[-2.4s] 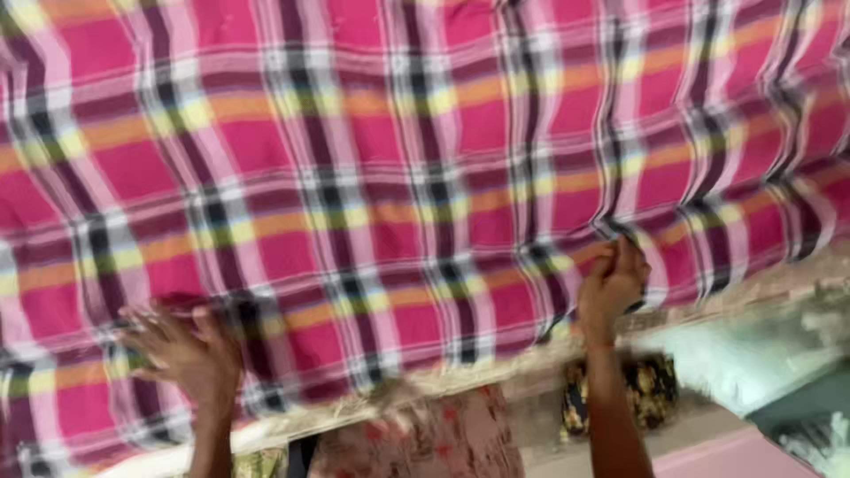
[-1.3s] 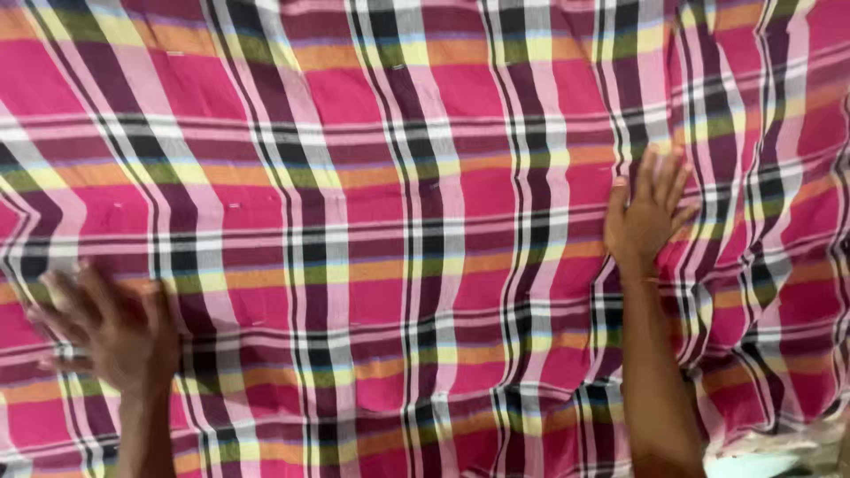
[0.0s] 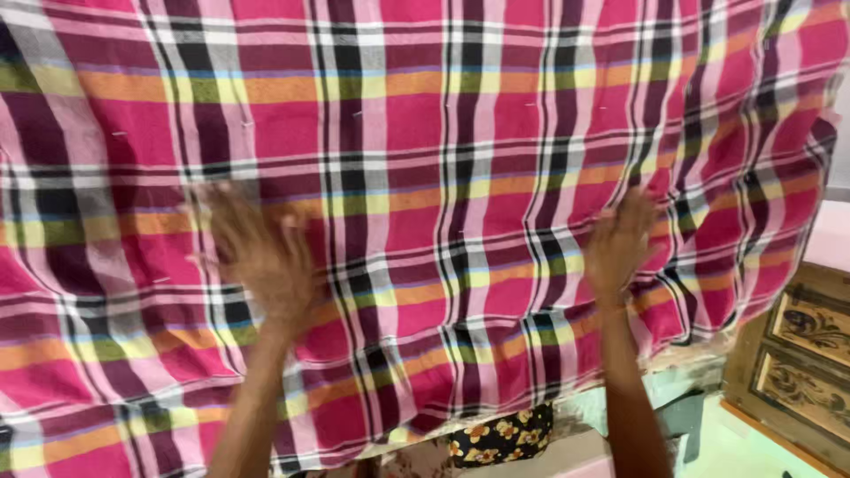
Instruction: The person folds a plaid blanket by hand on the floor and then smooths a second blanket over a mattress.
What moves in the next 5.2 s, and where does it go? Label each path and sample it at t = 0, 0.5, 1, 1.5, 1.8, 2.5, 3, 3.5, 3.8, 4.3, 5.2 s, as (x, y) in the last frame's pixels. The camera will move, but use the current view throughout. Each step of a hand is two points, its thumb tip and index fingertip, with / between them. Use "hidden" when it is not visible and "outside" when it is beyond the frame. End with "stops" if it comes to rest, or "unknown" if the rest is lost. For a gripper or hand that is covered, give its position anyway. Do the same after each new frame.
pink plaid padded blanket: (385, 199) (466, 231) (572, 228) (579, 210) (583, 157) (566, 95) (579, 157) (584, 206) (589, 200) (527, 212) outside
left hand: (290, 220)/(232, 190) (390, 312)/(355, 284) (556, 274)/(520, 239) (597, 190)/(595, 143) (556, 129)/(524, 116) outside (616, 14)/outside (597, 65)/(574, 33) (644, 261)/(634, 221) (576, 322)/(563, 292) outside
right hand: (621, 210)/(643, 190) (631, 289)/(640, 271) (691, 276)/(707, 251) (685, 193)/(689, 151) (756, 100)/(791, 84) outside (731, 22)/outside (715, 82)/(734, 54) (718, 220)/(735, 189) (704, 299)/(724, 269) outside

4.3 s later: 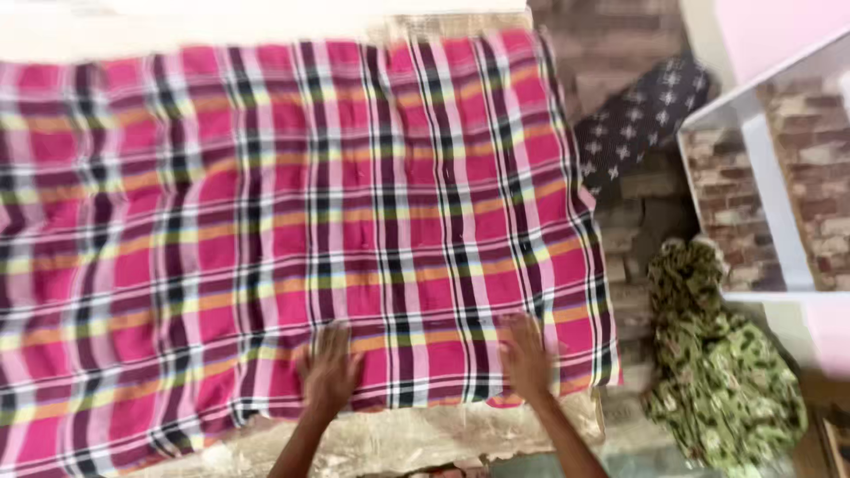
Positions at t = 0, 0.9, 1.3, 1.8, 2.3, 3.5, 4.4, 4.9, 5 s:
pink plaid padded blanket: (279, 239) (85, 166) stops
left hand: (363, 353)/(346, 320) outside outside outside outside outside outside outside outside
right hand: (498, 339)/(507, 307) outside/(218, 474) outside outside outside outside outside outside outside

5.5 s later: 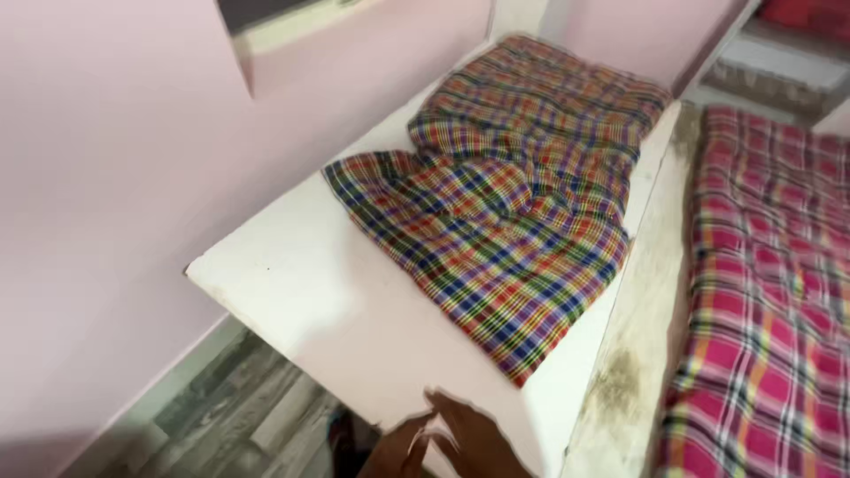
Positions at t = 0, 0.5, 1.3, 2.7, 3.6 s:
multicolored plaid padded blanket: (518, 179) (518, 179) (518, 179) (397, 317) (422, 299)
left hand: (427, 441)/(429, 418) (386, 289)/(394, 274) (401, 284)/(408, 267) (391, 290)/(395, 269) (421, 267)/(431, 249)
right hand: (432, 434)/(431, 391) (393, 320)/(414, 299) (411, 295)/(429, 278) (424, 325)/(435, 314) (414, 282)/(425, 262)

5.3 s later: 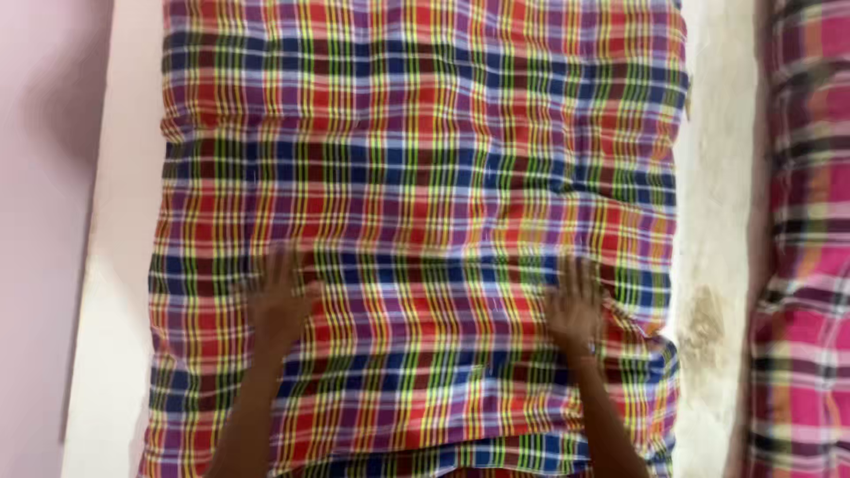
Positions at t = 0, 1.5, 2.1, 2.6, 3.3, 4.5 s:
multicolored plaid padded blanket: (418, 232) (431, 257) (432, 227) (423, 228) (426, 259) (416, 265)
left hand: (312, 278)/(278, 247) (324, 370)/(316, 362) (216, 232)/(170, 224) (311, 152)/(283, 119) (380, 272)/(385, 268) (203, 243)/(150, 236)
right hand: (538, 286)/(559, 253) (539, 366)/(554, 370) (654, 238)/(685, 236) (608, 174)/(635, 153) (489, 281)/(485, 279) (601, 252)/(641, 243)

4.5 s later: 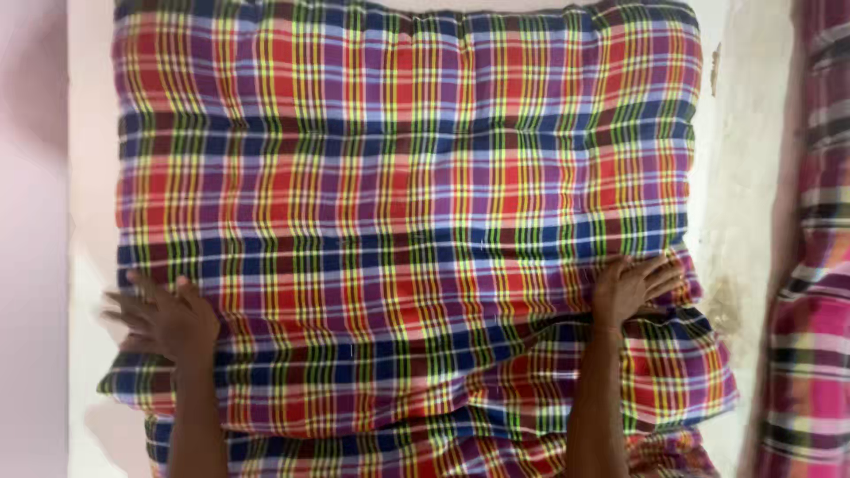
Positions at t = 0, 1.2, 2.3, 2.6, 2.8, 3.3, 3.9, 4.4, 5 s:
multicolored plaid padded blanket: (412, 279) (425, 287) (427, 298) (428, 307) (432, 316) (433, 321) (437, 322) (443, 334) (436, 367)
left hand: (191, 271)/(137, 268) (386, 270)/(366, 240) (421, 207)/(403, 174) (266, 219)/(224, 193) (330, 274)/(283, 252) (268, 316)/(223, 295) (398, 312)/(361, 271) (401, 305)/(378, 266) (371, 343)/(344, 312)
right hand: (606, 251)/(649, 239) (467, 268)/(479, 243) (524, 214)/(526, 203) (614, 213)/(641, 192) (618, 264)/(653, 255) (623, 290)/(653, 276) (481, 307)/(499, 269) (505, 301)/(515, 263) (506, 332)/(519, 294)

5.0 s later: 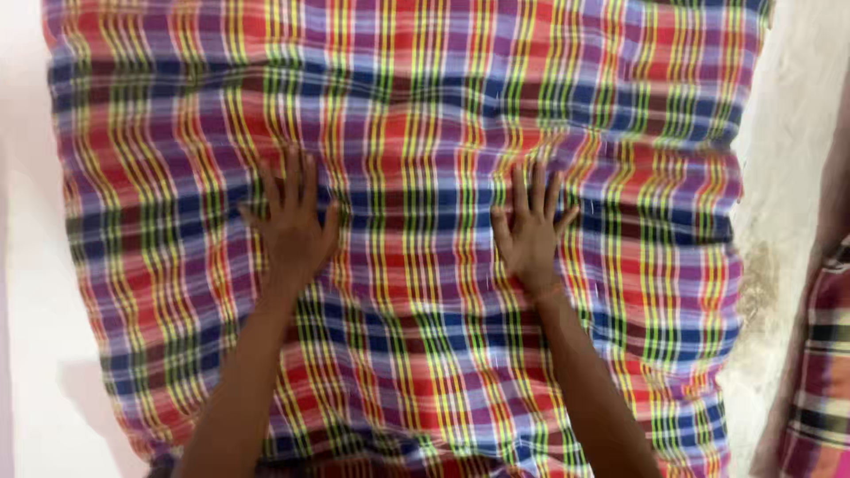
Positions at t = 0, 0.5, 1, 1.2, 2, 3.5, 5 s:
multicolored plaid padded blanket: (409, 239) (421, 252) (410, 107) (410, 125) (409, 125) (373, 225) (366, 243)
left hand: (337, 199)/(310, 155) (375, 321)/(348, 283) (342, 56)/(321, 7) (352, 7)/outside (350, 160)/(324, 118) (294, 163)/(271, 121) (225, 329)/(180, 308)
right hand: (496, 208)/(518, 168) (503, 316)/(521, 274) (489, 76)/(520, 42) (494, 29)/outside (501, 164)/(527, 134) (476, 187)/(496, 143) (588, 354)/(632, 339)

